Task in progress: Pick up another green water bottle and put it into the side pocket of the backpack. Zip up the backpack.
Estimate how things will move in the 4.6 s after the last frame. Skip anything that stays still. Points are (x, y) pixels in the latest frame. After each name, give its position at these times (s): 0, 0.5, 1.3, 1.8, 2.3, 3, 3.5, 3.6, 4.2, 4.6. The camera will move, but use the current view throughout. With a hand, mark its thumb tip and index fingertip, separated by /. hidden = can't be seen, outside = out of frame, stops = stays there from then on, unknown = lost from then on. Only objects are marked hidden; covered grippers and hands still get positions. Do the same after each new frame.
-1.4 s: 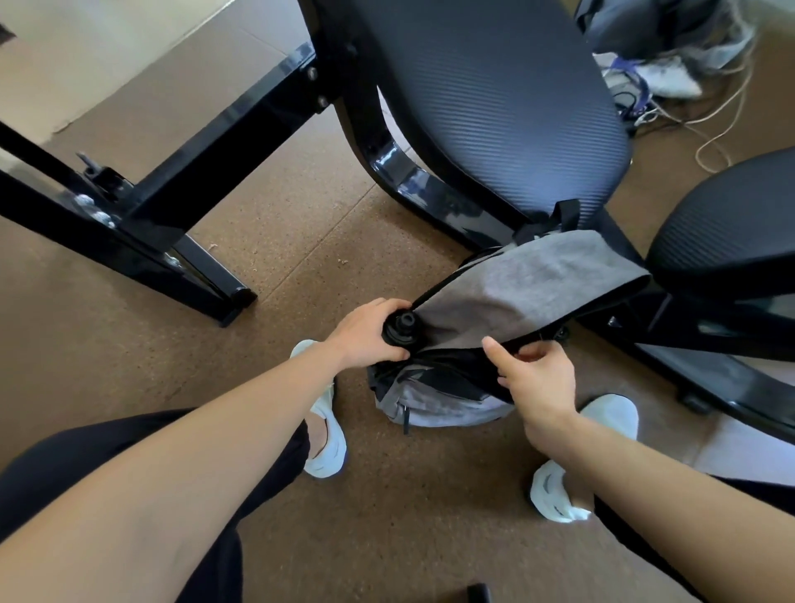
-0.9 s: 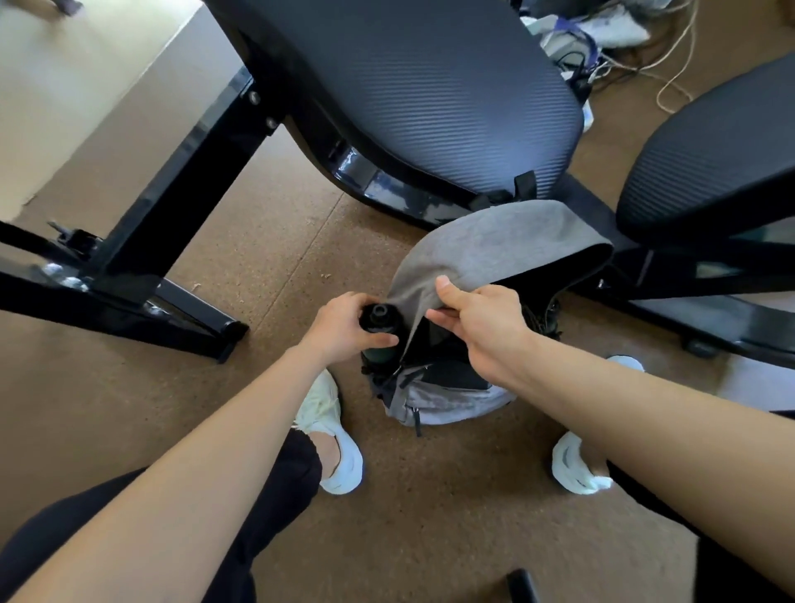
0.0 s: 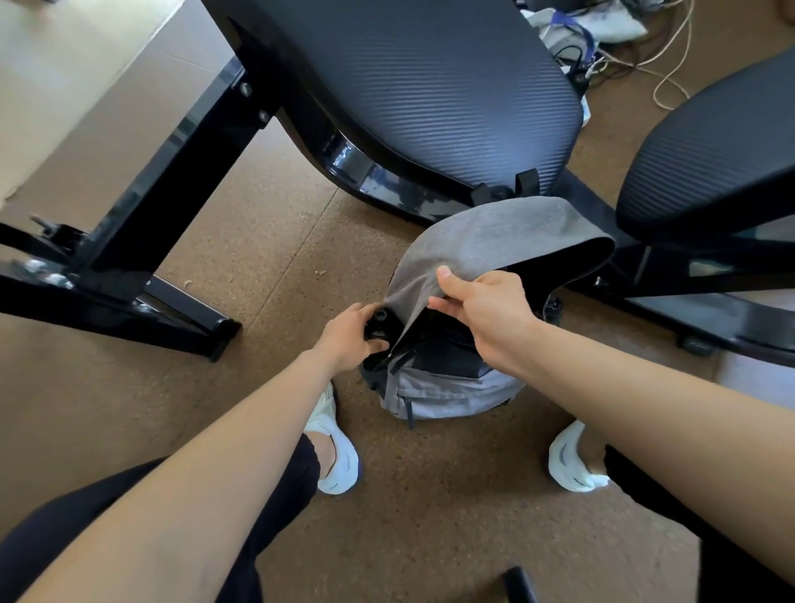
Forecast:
gray and black backpack: (470, 313) (472, 317) (473, 312) (467, 312) (447, 309) (447, 310) (458, 310) (457, 311) (474, 309) (477, 307)
left hand: (388, 344)/(382, 303) (388, 352)/(386, 363) (376, 351)/(380, 355) (421, 259)/(421, 283) (384, 253)/(377, 275) (385, 250)/(380, 263) (405, 279)/(382, 278) (395, 275)/(376, 275) (484, 257)/(477, 210) (484, 215)/(476, 216)
right hand: (439, 271)/(448, 295) (529, 225)/(512, 235) (522, 218)/(511, 221) (483, 246)/(475, 251) (429, 291)/(452, 277) (393, 265)/(414, 275) (433, 241)/(471, 275) (458, 234)/(489, 274) (505, 213)/(507, 249) (573, 213)/(551, 245)

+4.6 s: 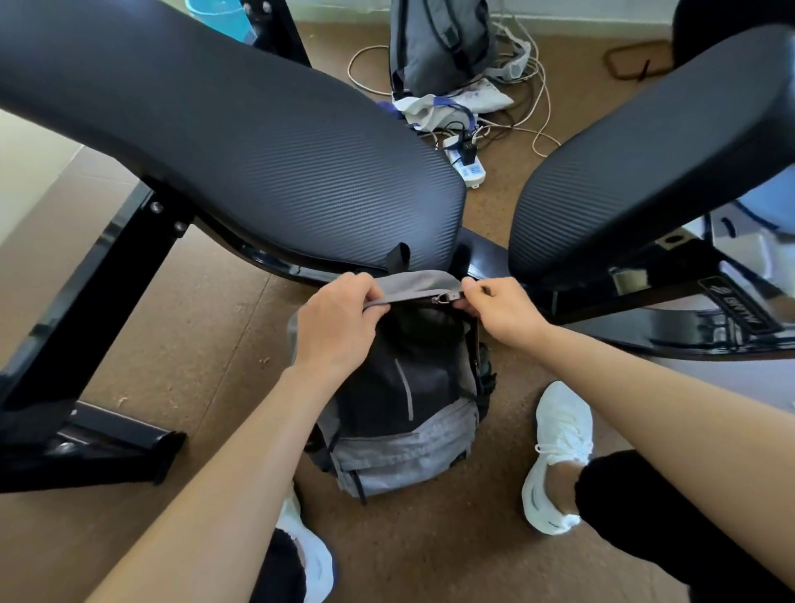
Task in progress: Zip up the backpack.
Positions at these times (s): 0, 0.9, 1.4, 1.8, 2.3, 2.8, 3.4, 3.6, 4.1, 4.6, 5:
gray and black backpack: (397, 383) (397, 389) (383, 387) (377, 385) (373, 384) (374, 384) (381, 384) (380, 385) (365, 392) (371, 384) (373, 384)
left hand: (382, 298)/(375, 300) (451, 308)/(441, 294) (437, 307)/(426, 296) (416, 298)/(403, 289) (418, 301)/(407, 289) (414, 306)/(408, 293) (407, 303)/(405, 283) (405, 311)/(403, 288) (286, 353)/(292, 345) (315, 418)/(327, 424) (332, 429)/(338, 436)
right hand: (463, 279)/(455, 308) (500, 315)/(494, 351) (494, 382)/(498, 394) (487, 401)/(496, 425) (457, 396)/(457, 399) (474, 401)/(468, 411) (463, 289)/(459, 296) (463, 289)/(453, 308) (339, 325)/(327, 291) (326, 331)/(321, 319) (336, 334)/(328, 321)

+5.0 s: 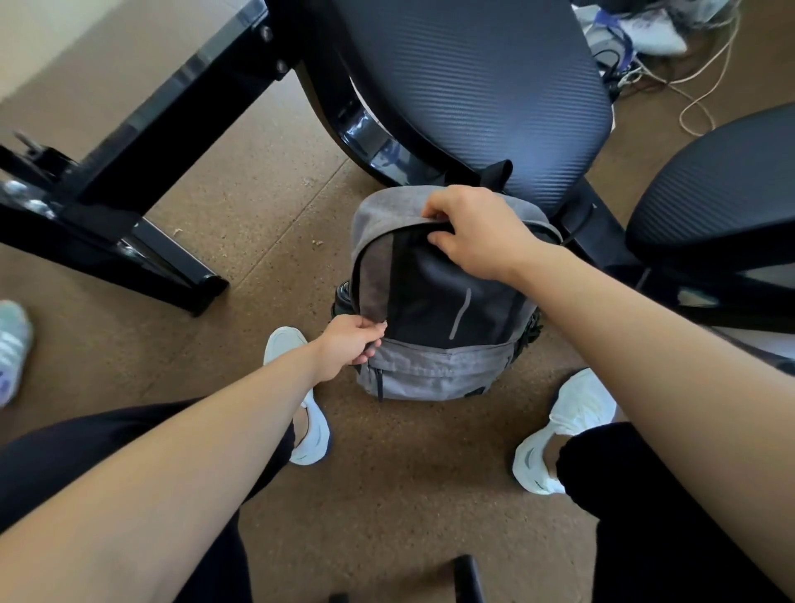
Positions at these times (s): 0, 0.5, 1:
left hand: (380, 325)/(382, 334) (376, 315)/(380, 327) (382, 294)/(386, 301)

